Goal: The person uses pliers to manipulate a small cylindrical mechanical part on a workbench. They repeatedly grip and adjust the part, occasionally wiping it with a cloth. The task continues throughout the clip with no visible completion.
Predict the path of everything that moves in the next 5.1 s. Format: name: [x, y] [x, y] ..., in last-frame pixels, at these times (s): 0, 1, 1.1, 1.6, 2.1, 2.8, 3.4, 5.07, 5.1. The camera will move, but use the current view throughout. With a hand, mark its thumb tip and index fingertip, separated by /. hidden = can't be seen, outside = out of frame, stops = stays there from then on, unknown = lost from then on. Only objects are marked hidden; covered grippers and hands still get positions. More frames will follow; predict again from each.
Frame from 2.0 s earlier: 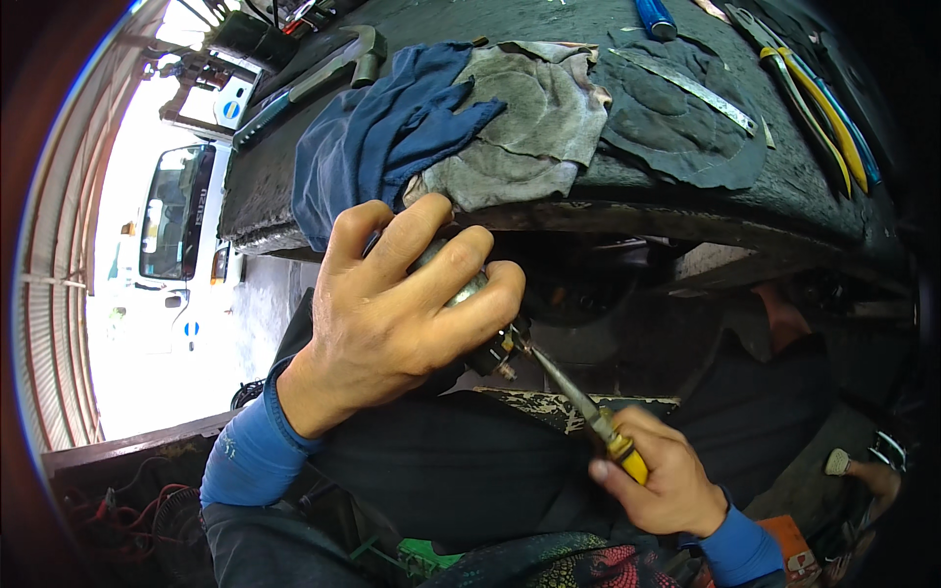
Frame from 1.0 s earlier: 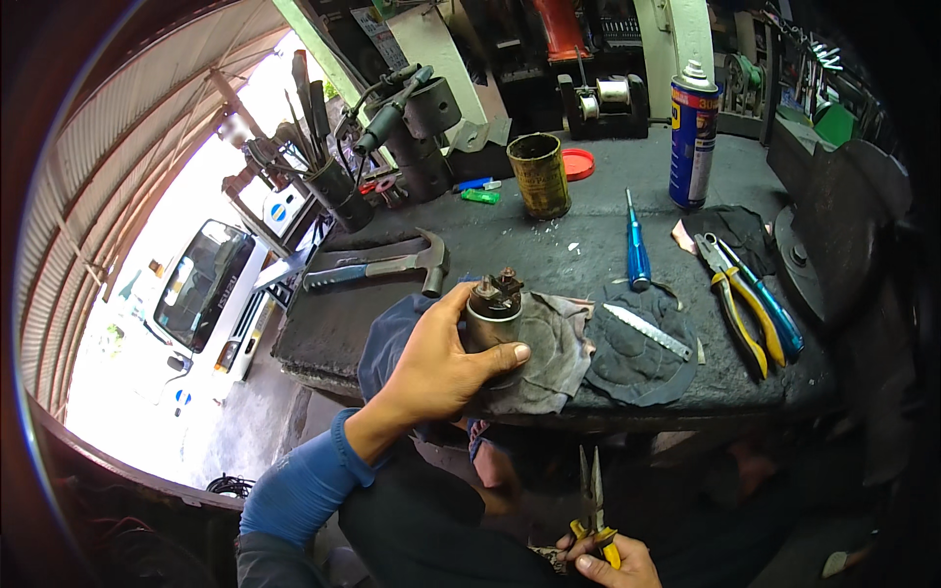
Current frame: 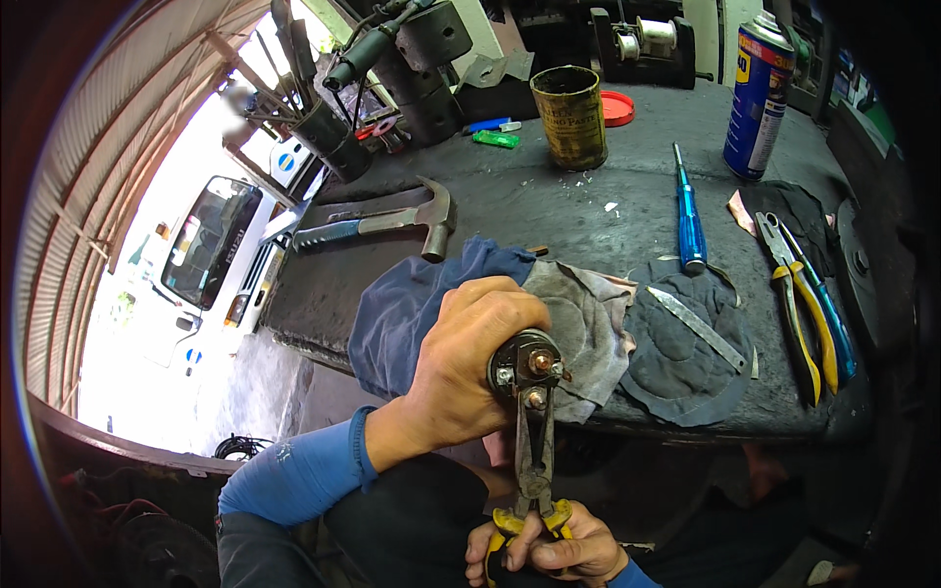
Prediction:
cylindrical metal starter solenoid: [522, 363] [522, 375] [523, 375] [482, 342] [519, 342] [536, 374] [541, 385] [562, 363] [555, 361]
yellow-handled needle-nose pliers: [534, 495] [534, 502] [540, 502] [529, 513] [630, 458] [635, 452] [634, 462] stops
left hand: [551, 362]/[541, 322] [543, 372]/[550, 339] [545, 373]/[553, 340] [537, 380]/[515, 326] [551, 377]/[531, 313] [555, 399]/[543, 344] [550, 407]/[549, 351] [553, 396]/[570, 348] [552, 393]/[565, 344]
right hand: [546, 558]/[514, 565] [546, 548]/[494, 543] [545, 546]/[506, 542] [515, 582]/[500, 561] [630, 526]/[629, 479] [631, 525]/[645, 475] [627, 505]/[639, 481] [634, 515]/[648, 483] [627, 524]/[642, 487]

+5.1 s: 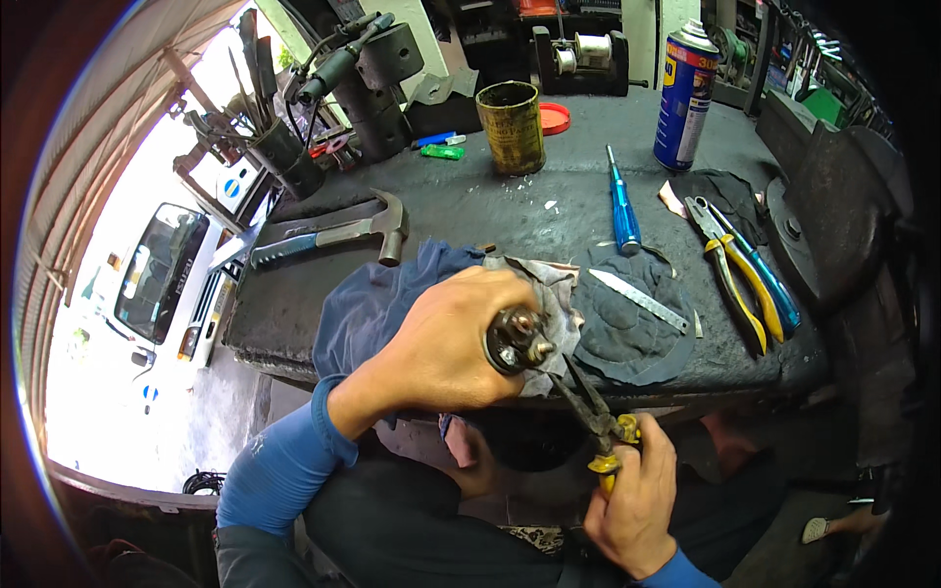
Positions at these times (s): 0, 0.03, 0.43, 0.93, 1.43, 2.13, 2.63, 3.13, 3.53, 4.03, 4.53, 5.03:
cylindrical metal starter solenoid: [515, 340] [508, 339] [503, 349] [505, 371] [503, 365] [501, 357] [506, 372] [512, 379] [508, 360] [500, 360] [507, 379] [502, 350]
yellow-handled needle-nose pliers: [607, 432] [601, 435] [579, 436] [579, 452] [578, 441] [572, 445] [567, 456] [568, 460] [598, 424] [570, 445] [570, 458] [595, 427]
left hand: [510, 372]/[521, 325] [509, 369]/[516, 321] [503, 372]/[508, 320] [508, 383]/[509, 339] [505, 383]/[516, 339] [506, 379]/[512, 332] [508, 383]/[513, 341] [513, 387]/[519, 345] [490, 391]/[528, 349] [501, 380]/[509, 333] [506, 384]/[513, 347] [498, 386]/[518, 340]
right hand: [606, 482]/[614, 447] [602, 491]/[609, 452] [577, 490]/[586, 447] [571, 500]/[582, 461] [579, 487]/[588, 455] [566, 499]/[577, 457] [551, 514]/[567, 466] [559, 513]/[569, 478] [611, 446]/[619, 434] [552, 508]/[572, 459] [557, 508]/[571, 467] [599, 464]/[608, 438]

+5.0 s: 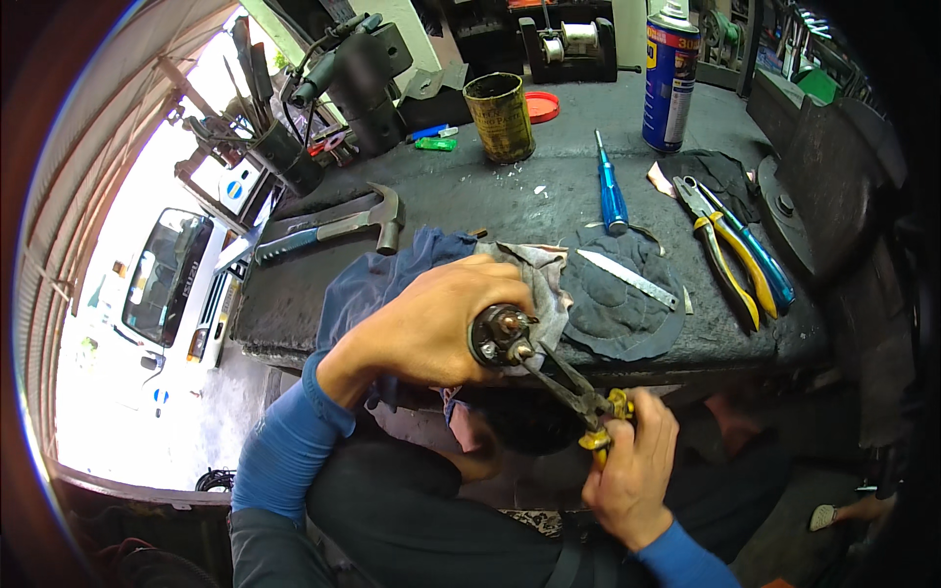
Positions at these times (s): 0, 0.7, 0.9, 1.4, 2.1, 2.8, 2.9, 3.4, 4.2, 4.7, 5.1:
cylindrical metal starter solenoid: [500, 334] [503, 353] [505, 360] [500, 345] [511, 359] [506, 373] [506, 372] [458, 320] [456, 336] stops
yellow-handled needle-nose pliers: [595, 410] [569, 438] [569, 447] [593, 428] [563, 451] [568, 418] [579, 432] [541, 496] [532, 510] [539, 511] [535, 501]
left hand: [497, 369]/[515, 324] [502, 365]/[507, 323] [501, 366]/[509, 329] [494, 375]/[515, 330] [505, 365]/[514, 329] [493, 378]/[520, 346] [493, 378]/[515, 344] [489, 338]/[500, 335] [484, 352]/[501, 351] [491, 376]/[501, 361] [483, 361]/[497, 358]
right hand: [600, 447]/[607, 421] [560, 493]/[572, 448] [554, 493]/[569, 454] [597, 468]/[599, 434] [540, 510]/[562, 462] [583, 452]/[585, 433] [580, 482]/[584, 447] [578, 579]/[521, 555] [547, 582]/[521, 568] [557, 581]/[536, 568] [540, 566]/[513, 533]

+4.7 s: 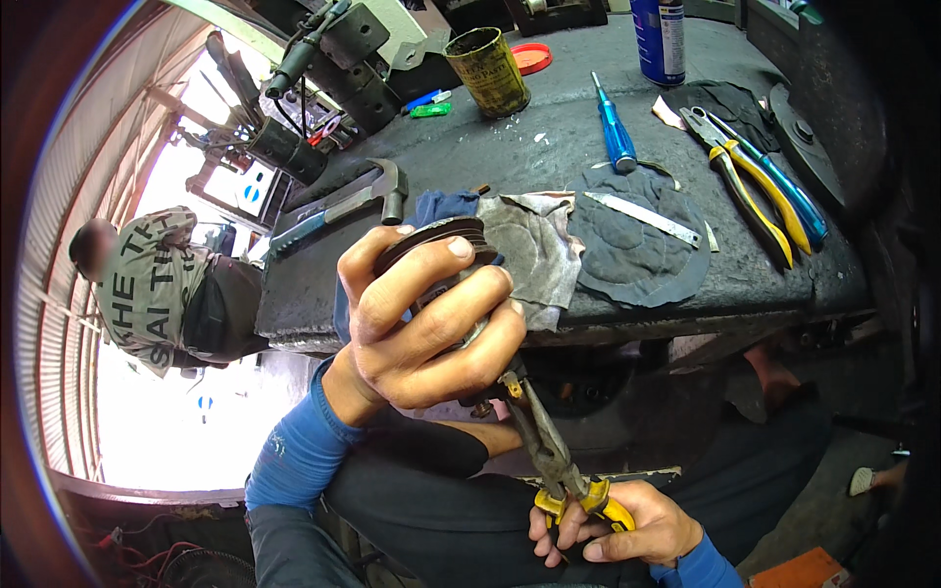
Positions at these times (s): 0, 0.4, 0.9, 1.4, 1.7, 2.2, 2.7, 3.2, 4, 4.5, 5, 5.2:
cylindrical metal starter solenoid: [459, 301] [457, 302] [472, 304] [466, 305] [465, 313] [462, 311] [478, 303] [460, 305] [468, 308] stops
yellow-handled needle-nose pliers: [565, 481] [563, 470] [592, 420] [559, 474] [561, 481] [566, 482] [596, 415] [565, 473] [561, 479] [587, 427] [566, 468] [563, 471]
left hand: [499, 335]/[505, 318] [490, 320]/[501, 314] [493, 317]/[495, 280] [492, 312]/[508, 310] [493, 325]/[513, 319] [497, 339]/[510, 322] [500, 318]/[509, 286] [486, 313]/[502, 311] unknown
right hand: [583, 558]/[563, 543] [570, 540]/[540, 505] [595, 472]/[593, 443] [592, 550]/[549, 529] [599, 554]/[553, 535] [598, 557]/[570, 538] [611, 467]/[617, 438] [594, 553]/[553, 526] [601, 569]/[557, 542] [599, 478]/[602, 446] [586, 547]/[552, 516] [589, 553]/[554, 525]

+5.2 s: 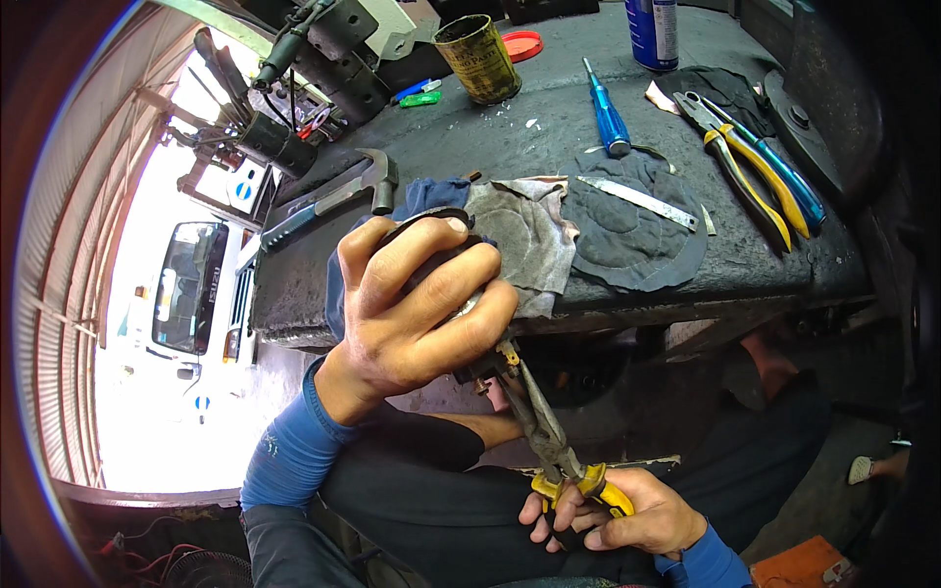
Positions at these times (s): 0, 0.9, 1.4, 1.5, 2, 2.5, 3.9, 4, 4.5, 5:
cylindrical metal starter solenoid: [457, 294] [463, 300] [466, 304] [468, 302] [496, 271] [490, 268] [462, 294] [469, 297] [457, 302] [460, 309]
yellow-handled needle-nose pliers: [560, 462] [588, 414] [569, 459] [572, 458] [604, 437] [578, 453] [577, 443] [594, 414] [575, 457] [573, 465]
left hand: [484, 315]/[494, 298] [485, 307]/[497, 283] [491, 318]/[505, 308] [494, 317]/[511, 308] [537, 287]/[525, 292] [508, 293]/[505, 293] [488, 302]/[498, 292] [488, 312]/[502, 287] [486, 308]/[496, 309] [496, 323]/[507, 318]
right hand: [589, 545]/[553, 518] [598, 470]/[600, 438] [596, 544]/[558, 514] [603, 543]/[565, 514] [621, 519]/[605, 494] [573, 539]/[521, 477] [576, 505]/[565, 477] [595, 476]/[599, 438] [598, 541]/[558, 508] [602, 544]/[564, 519]

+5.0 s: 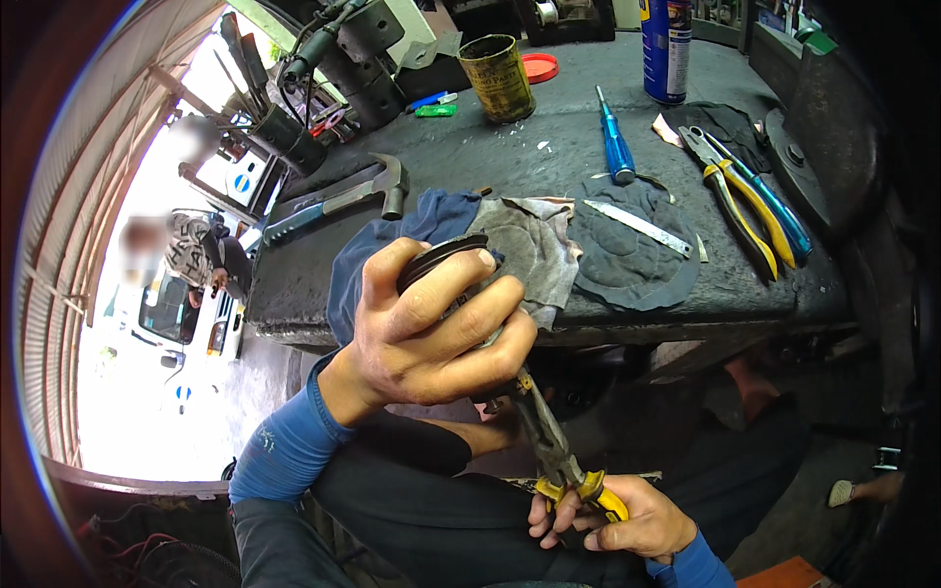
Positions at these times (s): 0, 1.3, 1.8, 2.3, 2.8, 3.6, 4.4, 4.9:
yellow-handled needle-nose pliers: [563, 470] [589, 416] [569, 461] [561, 466] [588, 420] [560, 470] [562, 468] [580, 457]
left hand: [502, 331]/[515, 325] [493, 329]/[511, 307] [492, 317]/[507, 314] [493, 325]/[511, 325] [493, 318]/[501, 305] [492, 330]/[508, 328] [498, 327]/[512, 323] [490, 325]/[509, 305]
right hand: [590, 548]/[554, 522] [600, 475]/[600, 445] [593, 543]/[555, 508] [581, 544]/[551, 520] [595, 476]/[598, 439] [584, 550]/[555, 525] [575, 545]/[565, 524] [588, 521]/[567, 484]

